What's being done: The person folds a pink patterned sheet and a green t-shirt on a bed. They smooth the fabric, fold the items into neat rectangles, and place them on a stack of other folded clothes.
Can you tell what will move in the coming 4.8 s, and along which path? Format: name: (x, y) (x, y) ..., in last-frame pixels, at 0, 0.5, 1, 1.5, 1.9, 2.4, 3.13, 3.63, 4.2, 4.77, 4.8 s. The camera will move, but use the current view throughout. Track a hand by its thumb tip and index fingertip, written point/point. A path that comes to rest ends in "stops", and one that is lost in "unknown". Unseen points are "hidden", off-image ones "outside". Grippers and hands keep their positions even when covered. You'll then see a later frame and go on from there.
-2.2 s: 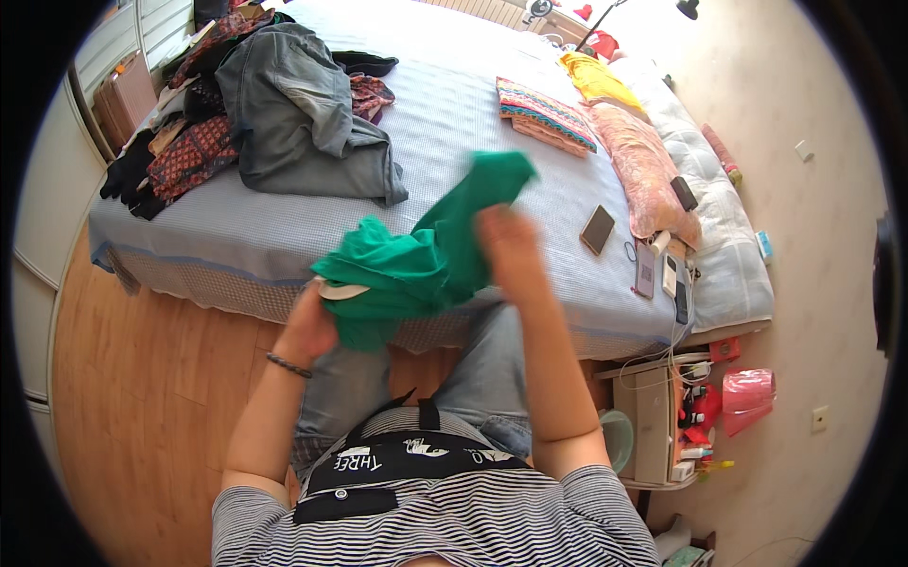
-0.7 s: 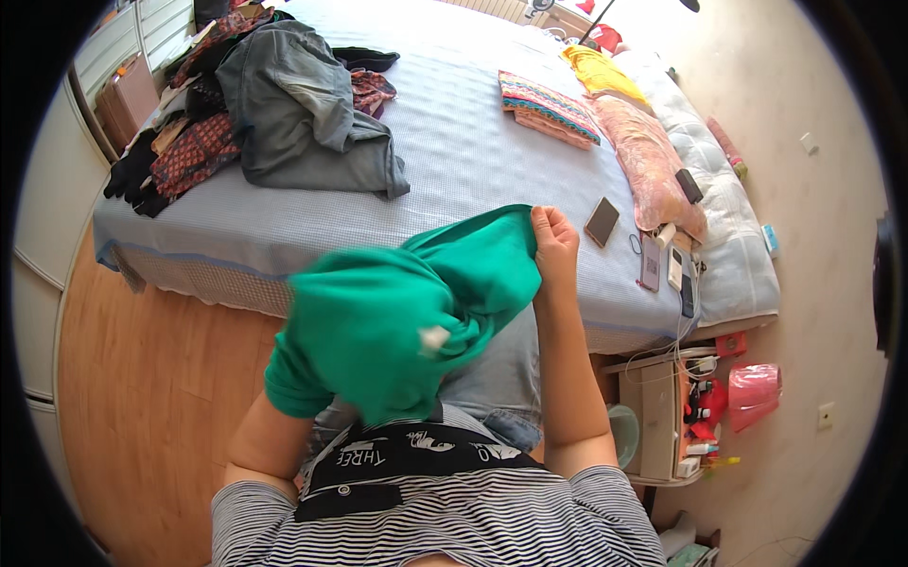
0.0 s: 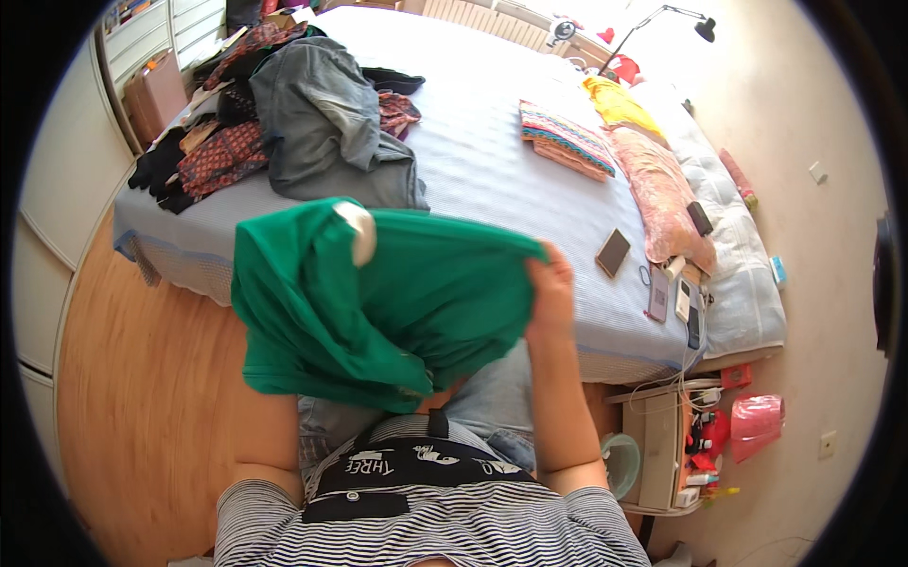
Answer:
green t-shirt with yellow lettering: (377, 302) (358, 310) (318, 322) (339, 345) (340, 351) (340, 328) (341, 348) (335, 346) (314, 339) (336, 360) (335, 361)
left hand: (344, 243)/(330, 211) (419, 282)/(420, 235) (327, 298)/(313, 252) (283, 441)/(289, 437) (276, 309)/(297, 309) (236, 269)/(247, 270) (265, 340)/(282, 337) (234, 315)/(260, 308) (183, 331)/(214, 303) (235, 377)/(237, 370) (248, 386)/(244, 381)
right hand: (524, 254)/(519, 241) (411, 313)/(415, 278) (535, 214)/(510, 192) (382, 319)/(388, 309) (366, 398)/(365, 382) (428, 272)/(432, 271) (403, 298)/(410, 299) (421, 332)/(430, 329) (425, 304)/(428, 301) (439, 311)/(435, 309) (444, 305)/(440, 302)

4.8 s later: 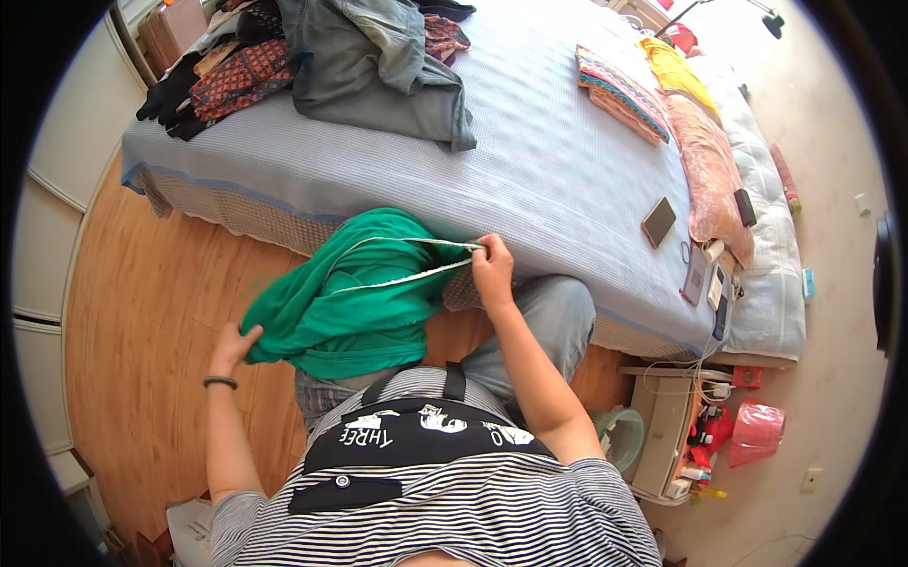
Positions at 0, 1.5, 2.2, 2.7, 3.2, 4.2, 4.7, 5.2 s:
green t-shirt with yellow lettering: (355, 299) (379, 309) (478, 127) (632, 111) (531, 161) (476, 245) (478, 258) (454, 245)
left hand: (258, 322)/(254, 315) (230, 256)/(235, 252) unknown
right hand: (481, 249)/(476, 245) (567, 262)/(564, 258) (816, 82)/(810, 66) unknown

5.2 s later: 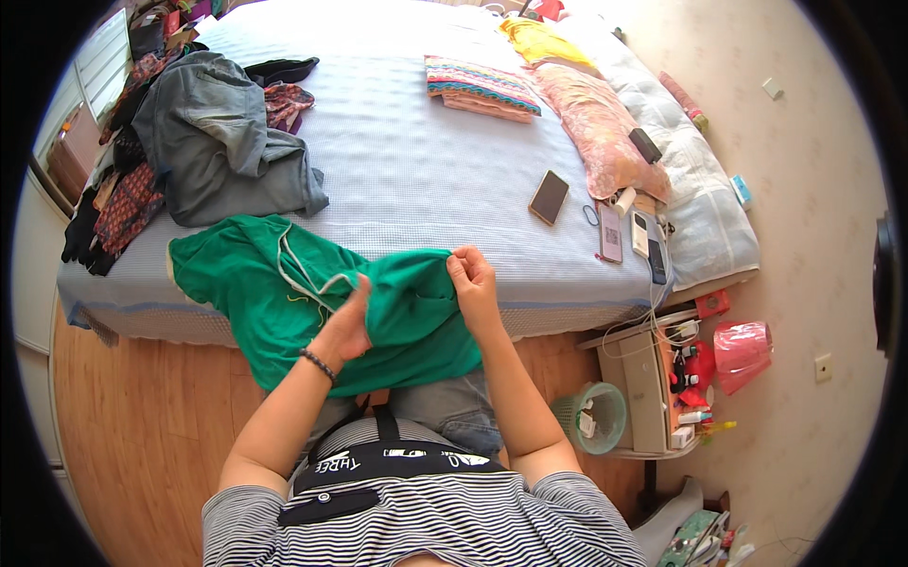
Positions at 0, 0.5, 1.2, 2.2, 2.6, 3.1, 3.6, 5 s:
green t-shirt with yellow lettering: (329, 306) (327, 308) (357, 316) (316, 311) (337, 318) (348, 312) (349, 315) (401, 125)
left hand: (365, 270)/(406, 283) (361, 270)/(404, 273) (352, 258)/(373, 262) (400, 301)/(409, 292) (287, 247)/(270, 229) (253, 235)/(252, 221) (260, 242)/(258, 237) unknown
right hand: (450, 258)/(450, 260) (443, 261)/(446, 258) (483, 250)/(475, 249) (417, 289)/(419, 272) (449, 271)/(444, 262) (481, 240)/(476, 236) (478, 243)/(473, 240) unknown

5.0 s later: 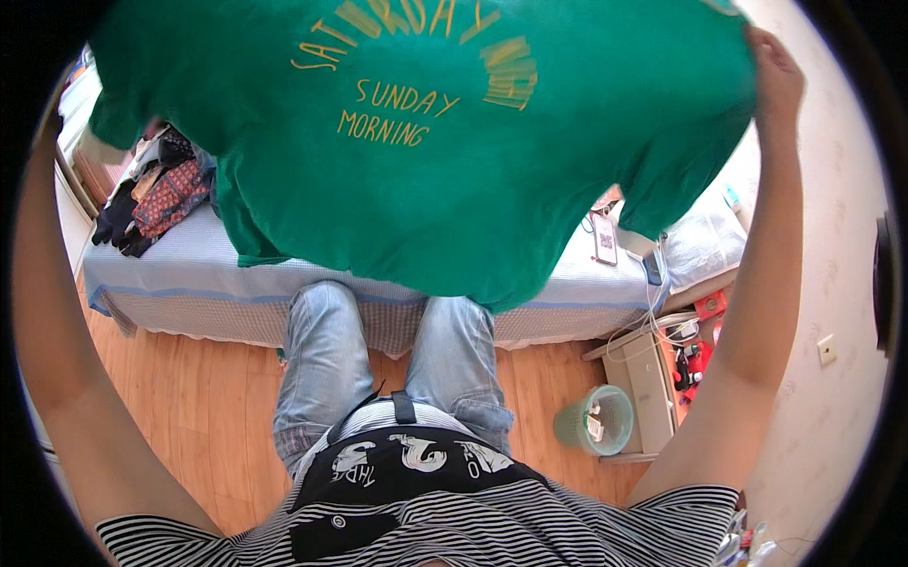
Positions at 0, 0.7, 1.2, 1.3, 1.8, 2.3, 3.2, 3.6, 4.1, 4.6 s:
green t-shirt with yellow lettering: (418, 142) (403, 193) (430, 78) (411, 122) (396, 279) (394, 316) (372, 314) (373, 314) (403, 318) (393, 305)
right hand: (743, 32)/(739, 30) (653, 55)/(655, 61) (746, 140)/(734, 135) (709, 218)/(700, 214) (542, 378)/(539, 374) (532, 418)/(531, 412) (305, 184)/(302, 185) (305, 172)/(301, 171) (478, 194)/(476, 189) (497, 199)/(495, 192)

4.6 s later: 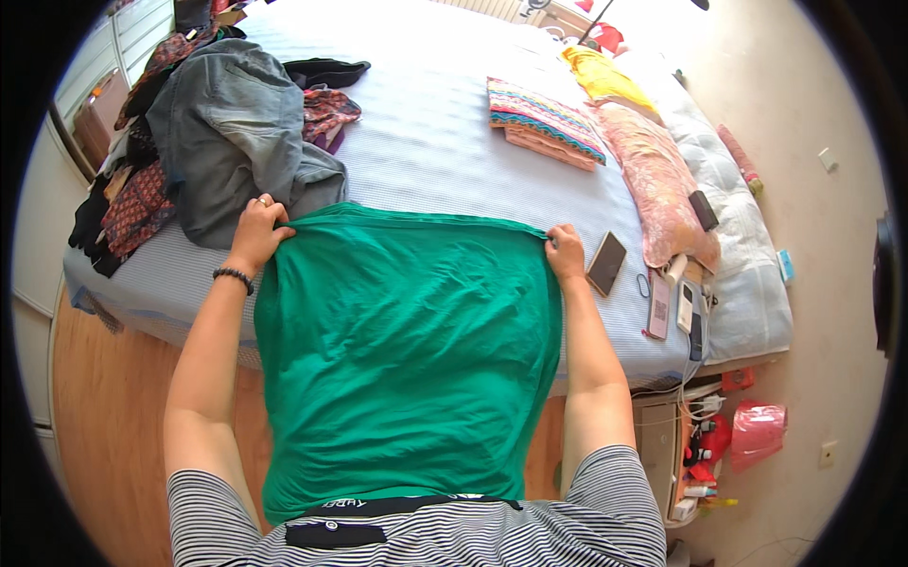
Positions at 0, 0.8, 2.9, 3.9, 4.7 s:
green t-shirt with yellow lettering: (406, 352) (416, 336) (574, 36) (442, 375) (415, 353)
left hand: (288, 233)/(281, 221) (171, 149)/(165, 159) unknown
right hand: (549, 238)/(548, 230) (665, 251)/(670, 248) (854, 255)/(857, 246) (602, 487)/(607, 483) (315, 206)/(330, 198)

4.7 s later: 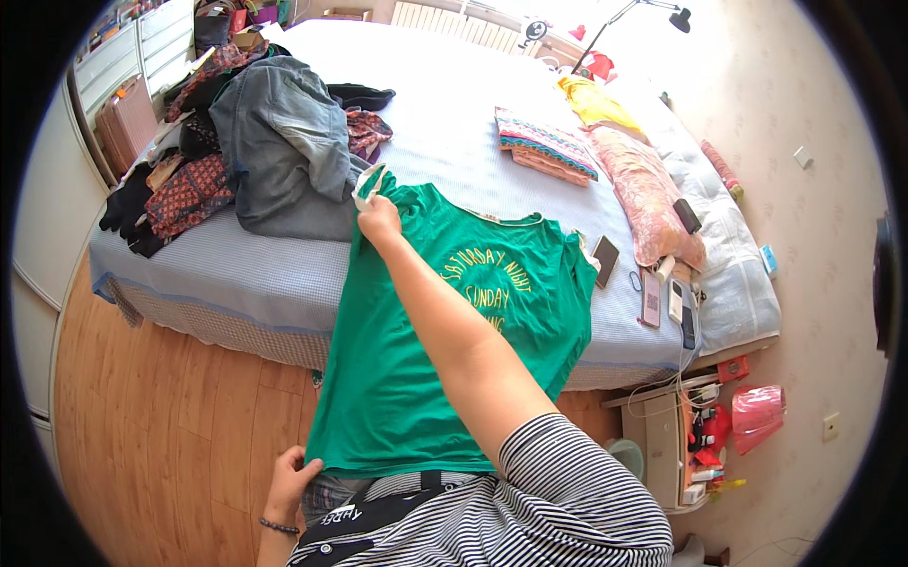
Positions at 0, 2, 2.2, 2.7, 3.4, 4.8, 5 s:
green t-shirt with yellow lettering: (440, 337) (486, 329) (486, 345) (498, 351) (501, 355) (485, 363) (486, 355)
left hand: (318, 459)/(314, 457) (439, 473)/(447, 461) (433, 480)/(438, 458) (429, 448)/(429, 431) (432, 460)/(437, 423) (372, 483)/(379, 448) (391, 339)/(390, 328)
right hand: (356, 207)/(367, 203) (533, 235)/(543, 229) (507, 283)/(517, 264) (476, 452)/(470, 440) (474, 473)/(469, 467) (535, 493)/(537, 483) (543, 378)/(546, 371)

